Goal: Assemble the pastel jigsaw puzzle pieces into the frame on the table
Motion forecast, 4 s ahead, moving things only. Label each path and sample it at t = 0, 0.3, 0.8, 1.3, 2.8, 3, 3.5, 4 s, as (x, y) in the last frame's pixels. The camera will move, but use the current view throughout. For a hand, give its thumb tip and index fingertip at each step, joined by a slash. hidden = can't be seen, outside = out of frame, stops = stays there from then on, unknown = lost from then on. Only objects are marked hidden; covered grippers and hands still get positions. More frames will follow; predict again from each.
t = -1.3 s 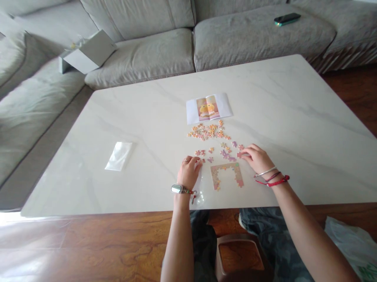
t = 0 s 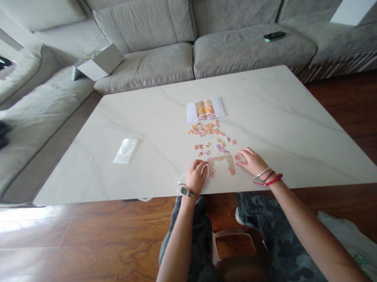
pink puzzle piece: (237, 157) (237, 159) (237, 161) (236, 160) (238, 150) stops
left hand: (206, 168)/(209, 164) (211, 168)/(214, 165) (209, 168)/(213, 165) (204, 169)/(208, 166) (192, 158)/(194, 154) stops
right hand: (237, 161)/(236, 155) (238, 159)/(237, 158) (240, 162)/(236, 159) (239, 162)/(235, 159) (238, 149)/(239, 145) (238, 150)/(238, 146) stops

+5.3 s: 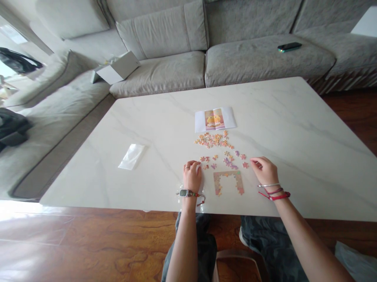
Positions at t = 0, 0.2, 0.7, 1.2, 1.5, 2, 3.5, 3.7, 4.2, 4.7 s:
yellow-orange puzzle piece: (215, 157) (215, 157) (215, 157) (215, 157) (215, 157) (215, 157) (220, 158) (221, 172) (219, 194) (223, 198)
left hand: (199, 168)/(202, 164) (198, 167)/(201, 163) (205, 164)/(205, 158) (214, 161)/(214, 158) (214, 160)/(214, 158) (215, 160)/(214, 160) (218, 162)/(217, 162) (220, 173)/(219, 175) (218, 197)/(217, 194) (215, 194)/(219, 188)
right hand: (253, 163)/(250, 162) (253, 163)/(250, 162) (254, 162)/(249, 161) (257, 163)/(253, 162) (260, 163)/(255, 162) (262, 162)/(257, 161) (260, 162)/(255, 162) (252, 167)/(247, 165) (223, 200)/(219, 196) (223, 201)/(220, 197)

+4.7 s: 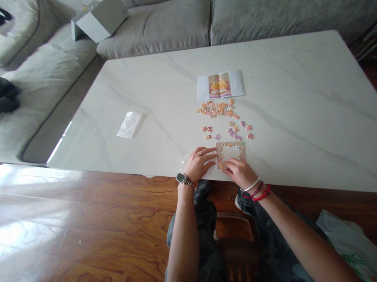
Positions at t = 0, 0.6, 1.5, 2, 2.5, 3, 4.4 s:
left hand: (215, 162)/(220, 157) (217, 163)/(221, 158) (218, 161)/(221, 159) (218, 163)/(222, 159) (218, 163)/(221, 159) (217, 161)/(217, 146) (202, 134)/(205, 129)
right hand: (223, 169)/(220, 166) (222, 167)/(223, 168) (222, 166)/(222, 166) (225, 170)/(221, 168) (224, 170)/(220, 163) (243, 157)/(239, 146) (251, 138)/(244, 133)

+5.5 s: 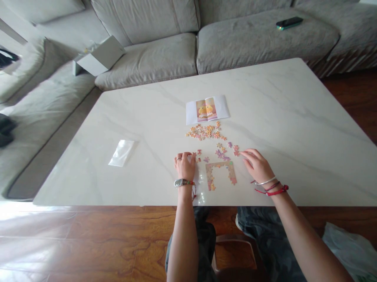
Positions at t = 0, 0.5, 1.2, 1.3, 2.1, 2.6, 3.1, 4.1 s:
coral pink puzzle piece: (194, 154) (194, 155) (193, 155) (193, 155) (193, 155) (193, 155) (212, 166) (214, 188)
left hand: (194, 155)/(192, 155) (194, 155)/(193, 156) (190, 157)/(191, 154) (189, 158)/(191, 154) (189, 158)/(190, 155) (192, 156)/(192, 156) (211, 167)/(209, 169) (203, 182)/(206, 179)
right hand: (247, 160)/(239, 154) (244, 161)/(237, 155) (244, 161)/(236, 155) (244, 161)/(236, 155) (243, 161)/(236, 155) (245, 161)/(238, 156) (227, 173)/(223, 164) (217, 195)/(214, 190)

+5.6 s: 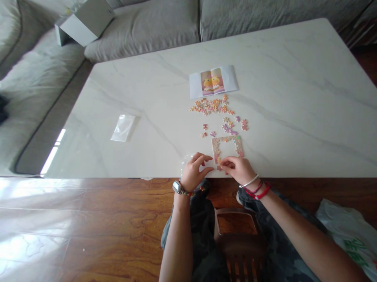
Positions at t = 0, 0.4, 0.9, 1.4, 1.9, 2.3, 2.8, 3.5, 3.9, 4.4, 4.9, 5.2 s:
pink-orange puzzle piece: (204, 135) (204, 135) (204, 135) (204, 135) (204, 135) (204, 135) (204, 135) (204, 135) (204, 135) (204, 139) (229, 144) (238, 149)
left hand: (214, 168)/(214, 161) (217, 166)/(219, 161) (216, 165)/(218, 161) (215, 164)/(218, 161) (215, 164)/(218, 161) (214, 165)/(217, 156) (214, 155)/(216, 144) (202, 143)/(203, 136) (200, 139)/(202, 135) (198, 140)/(201, 141) (226, 146)/(227, 147) (211, 145)/(213, 139)
right hand: (221, 167)/(220, 166) (222, 165)/(221, 167) (220, 167)/(218, 167) (222, 168)/(220, 169) (222, 167)/(219, 166) (240, 153)/(238, 141) (240, 154)/(237, 142) (241, 149)/(237, 139) (249, 137)/(245, 129) (251, 139)/(246, 133) (232, 148)/(230, 144) (238, 152)/(237, 149)

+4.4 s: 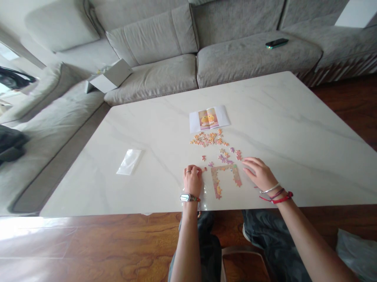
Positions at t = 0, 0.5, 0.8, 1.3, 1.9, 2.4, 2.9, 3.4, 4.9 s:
pink-orange puzzle piece: (204, 169) (226, 175) (235, 179) (225, 193) (222, 198) (221, 196) (222, 199) stops
left hand: (199, 171)/(201, 171) (224, 177)/(226, 178) (210, 176)/(212, 171) (205, 180)/(209, 177) (206, 182)/(210, 179) (206, 183)/(209, 180) (210, 187)/(212, 182) (218, 198)/(219, 189) (219, 198)/(219, 187)
right hand: (246, 169)/(241, 163) (229, 180)/(227, 174) (236, 182)/(235, 179) (226, 197)/(225, 195) (223, 201)/(219, 198) (222, 198)/(221, 195) (223, 201)/(224, 201) stops

